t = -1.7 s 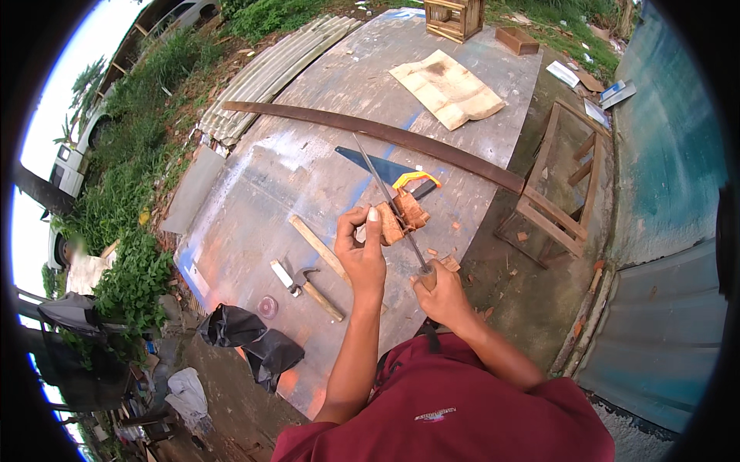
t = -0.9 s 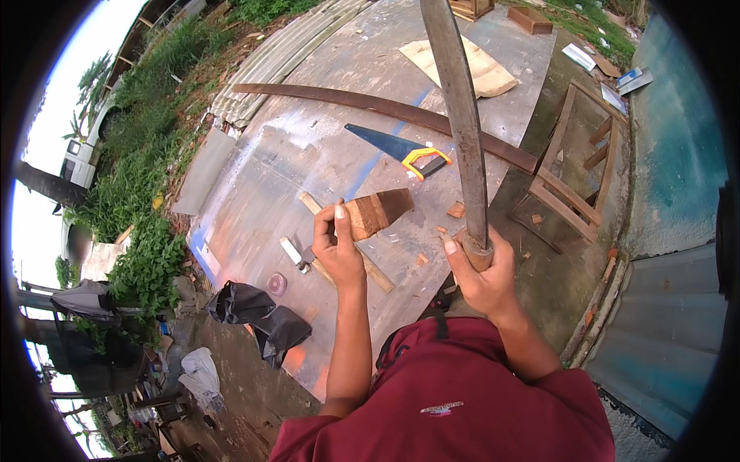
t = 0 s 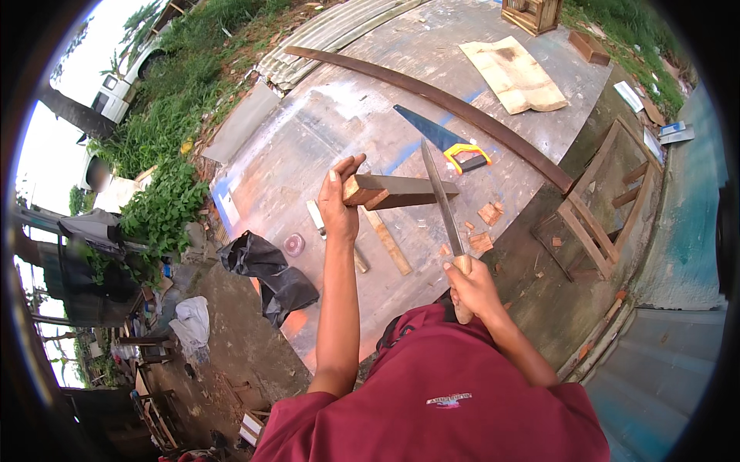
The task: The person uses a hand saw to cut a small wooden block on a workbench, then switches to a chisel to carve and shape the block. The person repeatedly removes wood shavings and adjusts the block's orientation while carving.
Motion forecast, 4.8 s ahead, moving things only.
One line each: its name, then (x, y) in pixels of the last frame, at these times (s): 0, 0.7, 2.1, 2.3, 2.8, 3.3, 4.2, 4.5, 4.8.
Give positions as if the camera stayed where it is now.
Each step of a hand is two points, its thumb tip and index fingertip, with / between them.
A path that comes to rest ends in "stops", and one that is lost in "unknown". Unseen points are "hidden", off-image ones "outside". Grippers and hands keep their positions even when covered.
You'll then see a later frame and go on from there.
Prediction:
long knife with wooden handle: (446, 217) (469, 202) (426, 136) (429, 120) (455, 94) (456, 96) (418, 153) (442, 96) (419, 113)
dark brown wooden block: (391, 192) (420, 147) (422, 151) (419, 152) (413, 154) (418, 153) (417, 157) (418, 161) (414, 165)
left hand: (333, 173)/(350, 158) (397, 108)/(394, 96) (400, 129)/(395, 119) (398, 135)/(393, 123) (390, 139)/(384, 129) (399, 139)/(390, 127) (399, 150)/(392, 139) (395, 151)/(386, 140) (393, 156)/(385, 145)
right hand: (445, 265)/(452, 275) (459, 252)/(464, 264) (445, 199)/(448, 208) (446, 202)/(450, 216) (457, 202)/(454, 216) (456, 213)/(454, 222) (437, 219)/(446, 228) (445, 217)/(449, 228) (436, 220)/(451, 234)

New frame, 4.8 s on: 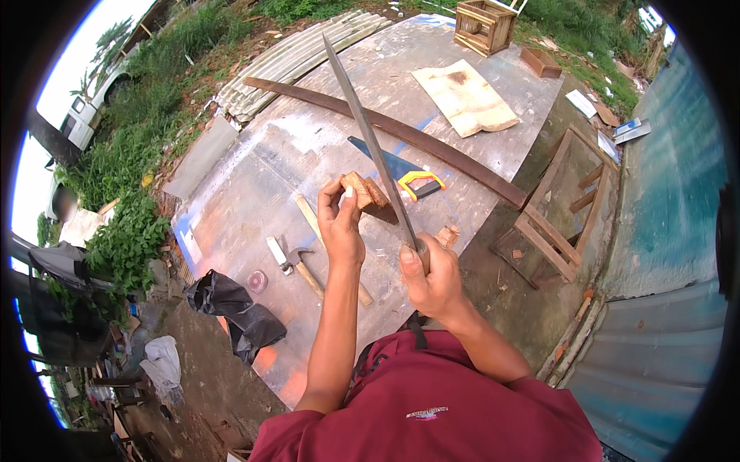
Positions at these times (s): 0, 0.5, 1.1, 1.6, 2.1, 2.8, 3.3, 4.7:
long knife with wooden handle: (373, 148) (399, 135) (373, 203) (360, 213) (369, 182) (369, 214) (377, 194) (378, 213)
dark brown wooden block: (370, 198) (370, 199) (366, 201) (366, 216) (381, 224) stops
left hand: (350, 191)/(342, 180) (347, 191)/(339, 181) (341, 193)/(332, 186) (340, 219)/(332, 212) (362, 233)/(353, 226) (355, 227)/(345, 221) (363, 228)/(355, 224) (354, 228)/(345, 225)
right hand: (395, 251)/(410, 262) (399, 248)/(405, 255) (389, 256)/(401, 271) (385, 276)/(394, 280) (401, 276)/(410, 280) (399, 274)/(411, 286) (405, 276)/(413, 279) (400, 280)/(411, 279)

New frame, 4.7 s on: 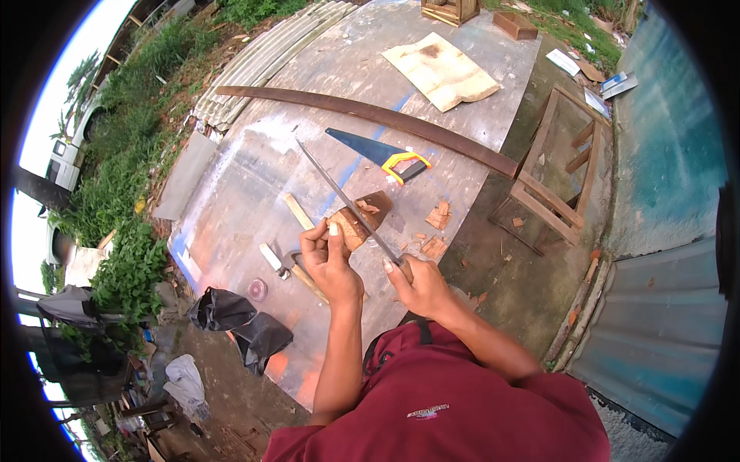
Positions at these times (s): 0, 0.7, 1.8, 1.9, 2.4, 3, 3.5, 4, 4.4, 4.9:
long knife with wooden handle: (353, 208) (354, 206) (425, 185) (443, 187) (421, 193) (421, 220) (447, 215) (450, 219) (449, 215) (452, 191)
dark brown wooden block: (358, 219) (363, 216) (384, 245) (389, 250) (399, 252) (320, 203) (341, 180) (351, 183) (351, 183) (366, 181)
left hand: (331, 229)/(322, 226) (330, 227)/(324, 224) (380, 269)/(372, 264) (387, 276)/(378, 269) (407, 285)/(397, 270) (248, 184)/(263, 171) (274, 127)/(317, 124) (287, 114)/(341, 122) (271, 129)/(319, 108) (387, 163)/(358, 148)
right hand: (385, 274)/(399, 271) (392, 270)/(405, 275) (434, 269)/(434, 281) (437, 259)/(444, 265) (422, 259)/(422, 261) (430, 265)/(432, 271) (449, 257)/(450, 263) (452, 260)/(452, 267) (451, 258)/(452, 265) (455, 249)/(456, 254)

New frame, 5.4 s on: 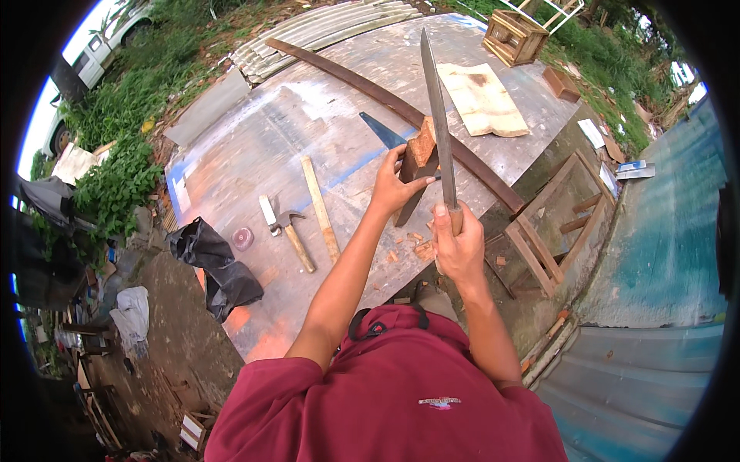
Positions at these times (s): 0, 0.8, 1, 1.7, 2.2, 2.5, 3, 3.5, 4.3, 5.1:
long knife with wooden handle: (442, 133) (431, 119) (430, 121) (436, 129) (442, 118) (449, 132) (449, 128) (475, 110) (474, 147) (464, 143)
dark brown wooden block: (417, 167) (414, 164) (414, 163) (418, 169) (421, 169) (427, 167) (431, 160) (441, 157) (442, 174) (445, 167)
left hand: (433, 180)/(409, 145) (427, 180)/(405, 145) (428, 184)/(407, 149) (426, 198)/(407, 160) (427, 199)/(409, 164) (423, 208)/(402, 173) (423, 227)/(386, 167) (437, 207)/(414, 161) (411, 228)/(389, 174) (431, 212)/(421, 168)
right hand: (436, 205)/(436, 218) (430, 178)/(429, 194) (430, 178)/(431, 198) (435, 201)/(438, 213) (444, 199)/(445, 212) (441, 202)/(443, 214) (444, 194)/(447, 212) (455, 213)/(455, 224) (456, 210)/(454, 222) (459, 218)/(459, 228)

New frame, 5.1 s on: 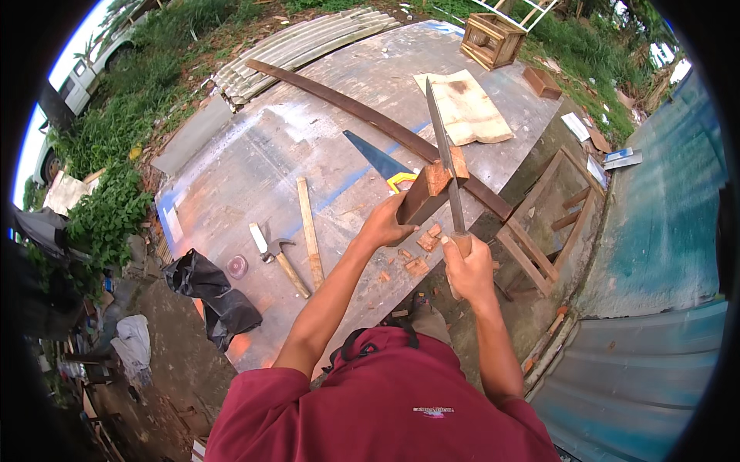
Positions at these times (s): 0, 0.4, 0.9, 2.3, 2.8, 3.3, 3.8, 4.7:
long knife with wooden handle: (447, 164) (430, 183) (446, 158) (425, 123) (453, 184) (394, 228) (367, 222) (349, 280)
dark brown wooden block: (430, 188) (417, 201) (429, 188) (403, 218) (378, 245) (372, 267) (369, 290) (373, 294)
left hand: (421, 232)/(407, 188) (408, 252)/(373, 195) (421, 233)/(405, 192) (395, 197)/(387, 180) (345, 243)/(336, 224) (353, 277)/(322, 252) (358, 305)/(335, 293) (354, 318)/(333, 309)
right hand: (447, 240)/(448, 249) (434, 251)/(439, 252) (444, 253)/(446, 258) (413, 199)/(419, 192) (431, 205)/(431, 210) (426, 297)/(421, 291) (432, 330)/(430, 307) (414, 352)/(416, 329)

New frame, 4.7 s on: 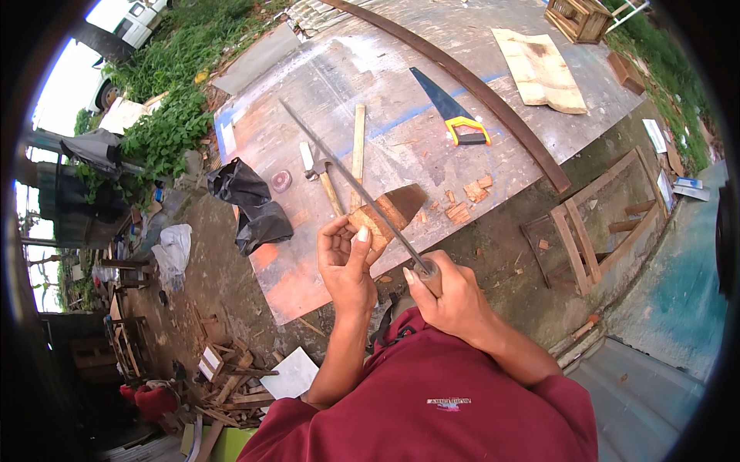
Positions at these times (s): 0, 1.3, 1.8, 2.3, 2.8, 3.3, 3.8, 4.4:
long knife with wooden handle: (361, 192) (357, 217) (309, 213) (359, 242) (405, 174) (388, 155) (416, 118) (421, 161)
dark brown wooden block: (387, 215) (384, 239) (382, 241) (385, 228) (397, 197) (410, 181) (415, 181) (418, 181)
left hand: (360, 234)/(343, 222) (360, 264)/(343, 256) (354, 267)/(338, 259) (357, 256)/(344, 248) (375, 199)/(367, 186) (386, 185)/(379, 174) (393, 184)/(382, 174) (396, 190)/(386, 183)
right hand: (409, 286)/(422, 263) (404, 304)/(420, 285) (395, 327)/(412, 296) (398, 304)/(412, 286) (422, 265)/(437, 255) (420, 251)/(435, 237) (439, 243)/(449, 228) (437, 244)/(449, 242)

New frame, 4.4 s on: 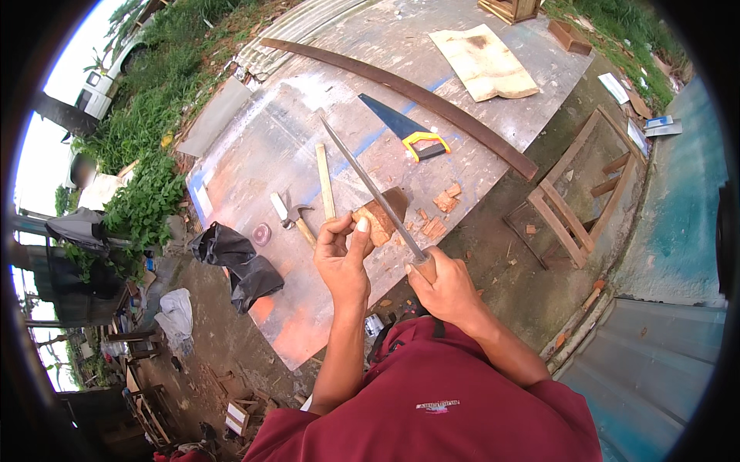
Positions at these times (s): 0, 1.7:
long knife with wooden handle: (378, 195) (365, 234)
dark brown wooden block: (379, 215) (367, 231)
left hand: (360, 230)/(350, 224) (340, 239)/(329, 237)
right hand: (411, 269)/(423, 264) (406, 298)/(413, 285)

